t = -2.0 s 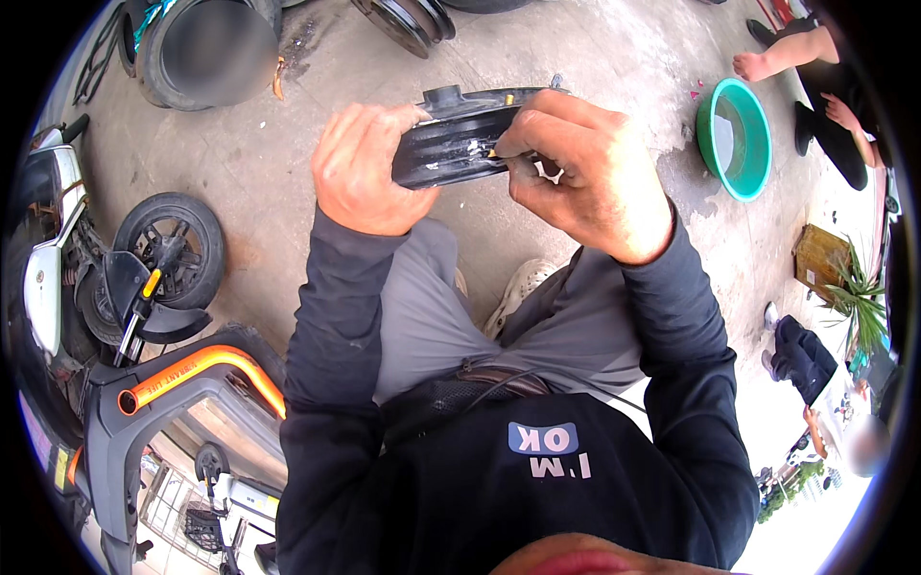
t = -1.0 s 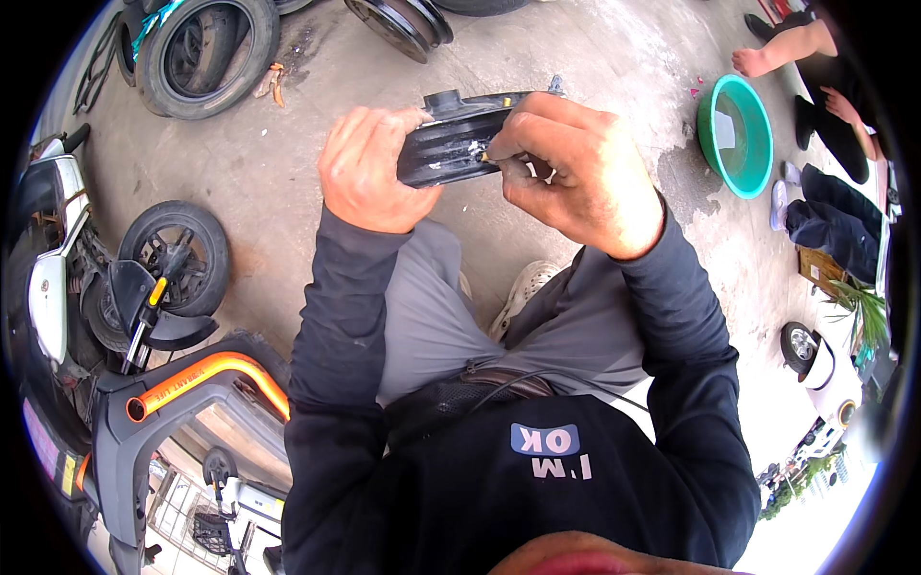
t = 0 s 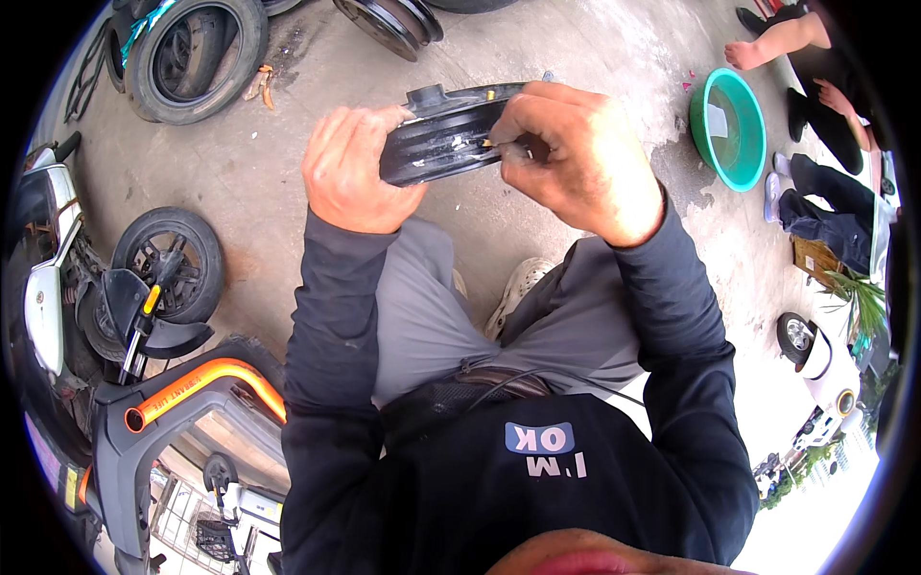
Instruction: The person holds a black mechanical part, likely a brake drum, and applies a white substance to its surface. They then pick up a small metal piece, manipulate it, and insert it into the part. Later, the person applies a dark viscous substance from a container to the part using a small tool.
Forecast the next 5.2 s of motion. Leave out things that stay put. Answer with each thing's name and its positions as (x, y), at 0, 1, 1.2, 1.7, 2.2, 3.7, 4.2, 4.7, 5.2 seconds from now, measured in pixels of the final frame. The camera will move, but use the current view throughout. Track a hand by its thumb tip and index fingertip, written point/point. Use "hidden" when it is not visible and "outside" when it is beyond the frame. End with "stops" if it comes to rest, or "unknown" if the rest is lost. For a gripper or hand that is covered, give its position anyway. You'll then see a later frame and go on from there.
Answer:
black wheel rim: (446, 137) (445, 135) (444, 135) (448, 137) (455, 137) (374, 122) (237, 240) (248, 282) (251, 270)
small thin metal tool: (488, 142) (494, 140) (479, 153) (502, 145) (505, 145) (592, 74) (553, 77) (558, 76) (544, 84)
left hand: (418, 152)/(407, 114) (412, 147)/(396, 113) (418, 150)/(402, 114) (422, 153)/(410, 116) (428, 153)/(418, 115) (295, 178)/(248, 128) (192, 324)/(141, 316) (209, 369)/(160, 368) (211, 351)/(158, 347)
right hand: (516, 158)/(516, 138) (532, 148)/(517, 123) (509, 156)/(498, 130) (527, 149)/(513, 123) (518, 148)/(521, 115) (590, 80)/(589, 72) (556, 76)/(557, 73) (556, 78)/(557, 75) (547, 86)/(548, 82)

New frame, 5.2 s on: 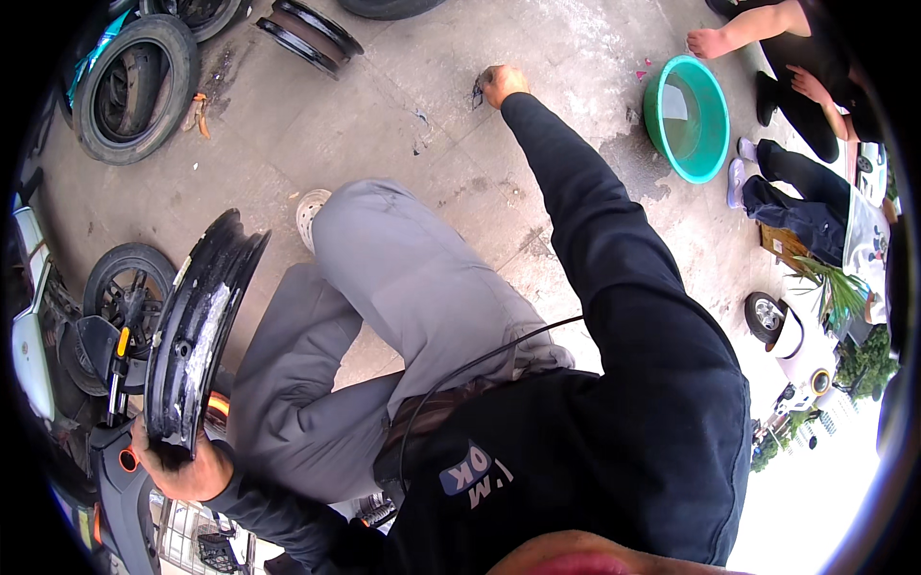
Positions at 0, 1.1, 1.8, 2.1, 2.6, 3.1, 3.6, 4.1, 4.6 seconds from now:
black wheel rim: (199, 331) (219, 316) (214, 332) (200, 344) (203, 347) (215, 371) (230, 377) (232, 394) (225, 383)
small thin metal tool: (482, 82) (425, 104) (440, 83) (362, 210) (277, 426) (347, 400) (304, 464) (318, 464) (298, 475)
left hand: (179, 409)/(137, 411) (187, 398)/(142, 395) (189, 393)/(148, 395) (169, 384)/(120, 396) (163, 363)/(96, 396) (178, 379)/(114, 419) (196, 377)/(126, 422) (202, 387)/(140, 433) (197, 373)/(132, 416)
right hand: (485, 84)/(486, 80) (431, 110)/(428, 106) (445, 86)/(446, 80) (428, 220)/(405, 189) (397, 393)/(316, 454) (456, 367)/(370, 430) (407, 424)/(334, 488) (430, 426)/(346, 488) (410, 456)/(327, 516)

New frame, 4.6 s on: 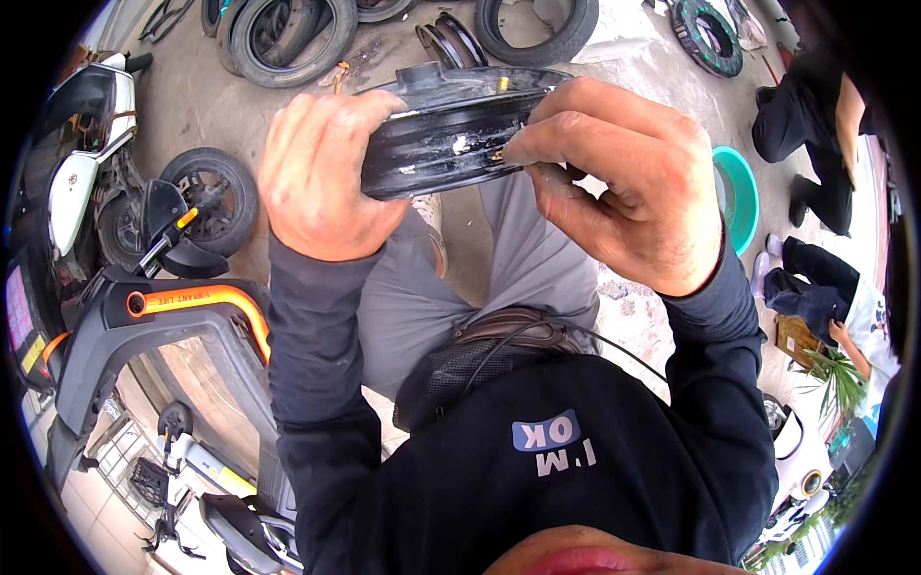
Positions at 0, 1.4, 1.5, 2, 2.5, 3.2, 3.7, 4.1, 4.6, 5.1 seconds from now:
black wheel rim: (446, 134) (417, 120) (411, 109) hidden outside outside outside outside hidden (62, 455)
small thin metal tool: (498, 155) (440, 143) (467, 117) hidden hidden outside outside outside hidden hidden
left hand: (393, 146)/(395, 96) (376, 138)/(366, 88) (376, 126)/(361, 76) unknown
right hand: (554, 174)/(521, 156) (515, 153)/(480, 133) (532, 127)/(511, 102) unknown

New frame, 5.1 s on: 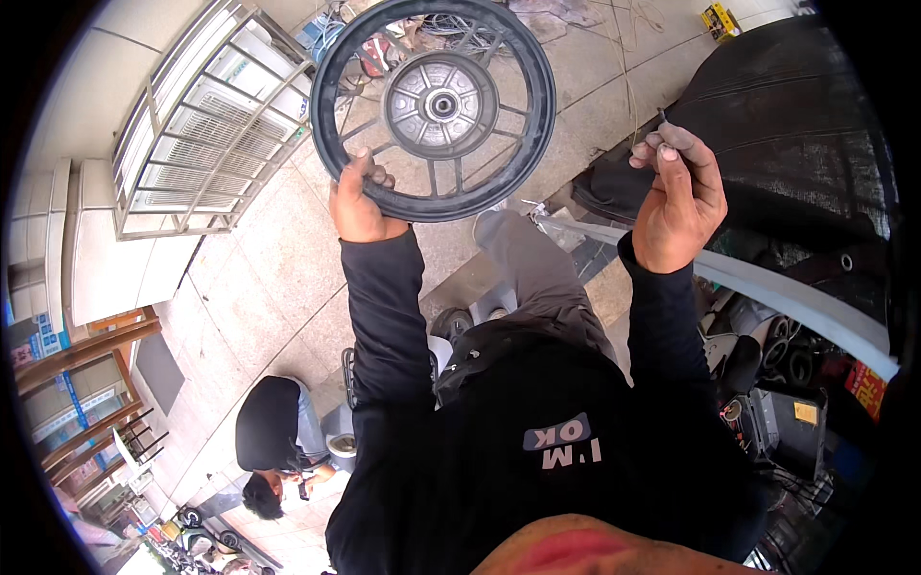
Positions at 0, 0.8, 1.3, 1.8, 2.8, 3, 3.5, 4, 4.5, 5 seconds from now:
black wheel rim: (436, 108) hidden outside outside outside outside outside outside stops
small thin metal tool: (663, 121) outside outside hidden hidden outside outside outside outside outside
left hand: (364, 154)/(361, 159) outside outside outside outside outside outside outside outside outside
right hand: (669, 150)/(669, 134) outside unknown

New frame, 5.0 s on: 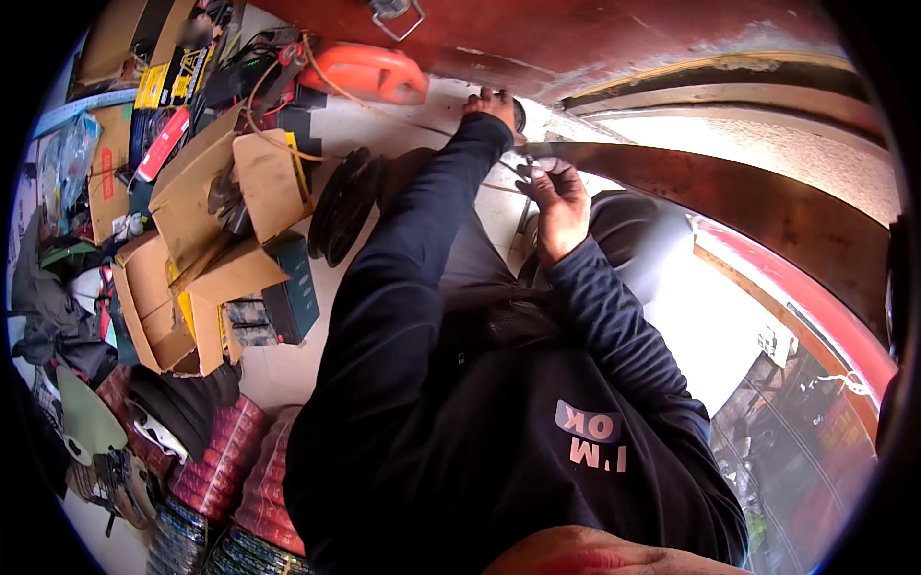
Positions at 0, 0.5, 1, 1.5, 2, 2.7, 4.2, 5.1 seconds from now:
small thin metal tool: (524, 167) (494, 123) (500, 125) (500, 115) (489, 106) (463, 86) (409, 104) (344, 200)
round can lid with black-coated underside: (509, 114) (471, 111) (474, 113) (445, 93) (424, 104) (429, 98) (300, 170) (308, 254)
left hand: (515, 140)/(500, 91) (478, 135)/(452, 94) (483, 138)/(459, 97) (460, 111)/(443, 76) (408, 103)/(418, 90) (391, 106)/(431, 64) (270, 208)/(287, 136) (284, 284)/(298, 223)
right hand: (536, 172)/(536, 166) (499, 125)/(495, 122) (503, 128)/(491, 123) (502, 117)/(493, 112) (501, 118)/(494, 112) (473, 96)/(474, 88) (423, 107)/(414, 103) (356, 192)/(345, 191)

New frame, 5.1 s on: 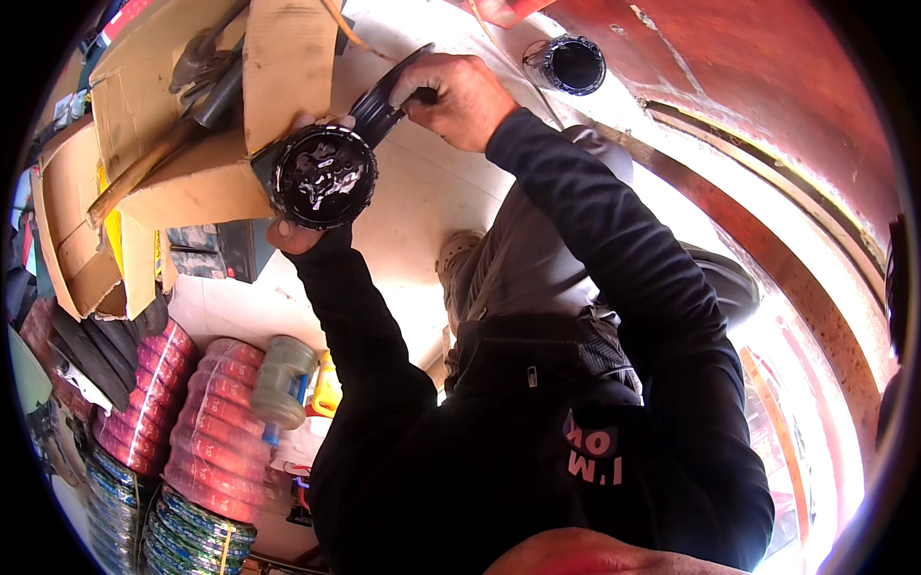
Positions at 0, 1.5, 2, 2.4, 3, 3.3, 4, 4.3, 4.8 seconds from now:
small thin metal tool: (396, 109) (414, 119) (411, 126) (396, 133) (396, 132) (463, 67) (404, 106) (394, 113) (389, 118)
round can lid with black-coated underside: (324, 177) (365, 141) (374, 132) (374, 129) (373, 126) (365, 154) (332, 195) stops
left hand: (277, 222)/(308, 122) (351, 199)/(337, 86) (373, 188)/(335, 81) (374, 190)/(333, 81) (372, 185)/(336, 80) (365, 209)/(328, 104) (326, 257)/(292, 152) (323, 252)/(298, 149) (322, 247)/(298, 145)
right hand: (417, 104)/(402, 97) (450, 119)/(436, 102) (436, 127)/(424, 113) (418, 133)/(408, 117) (423, 129)/(410, 115) (475, 75)/(469, 66) (420, 106)/(402, 99) (414, 111)/(398, 106) (413, 116)/(398, 107)

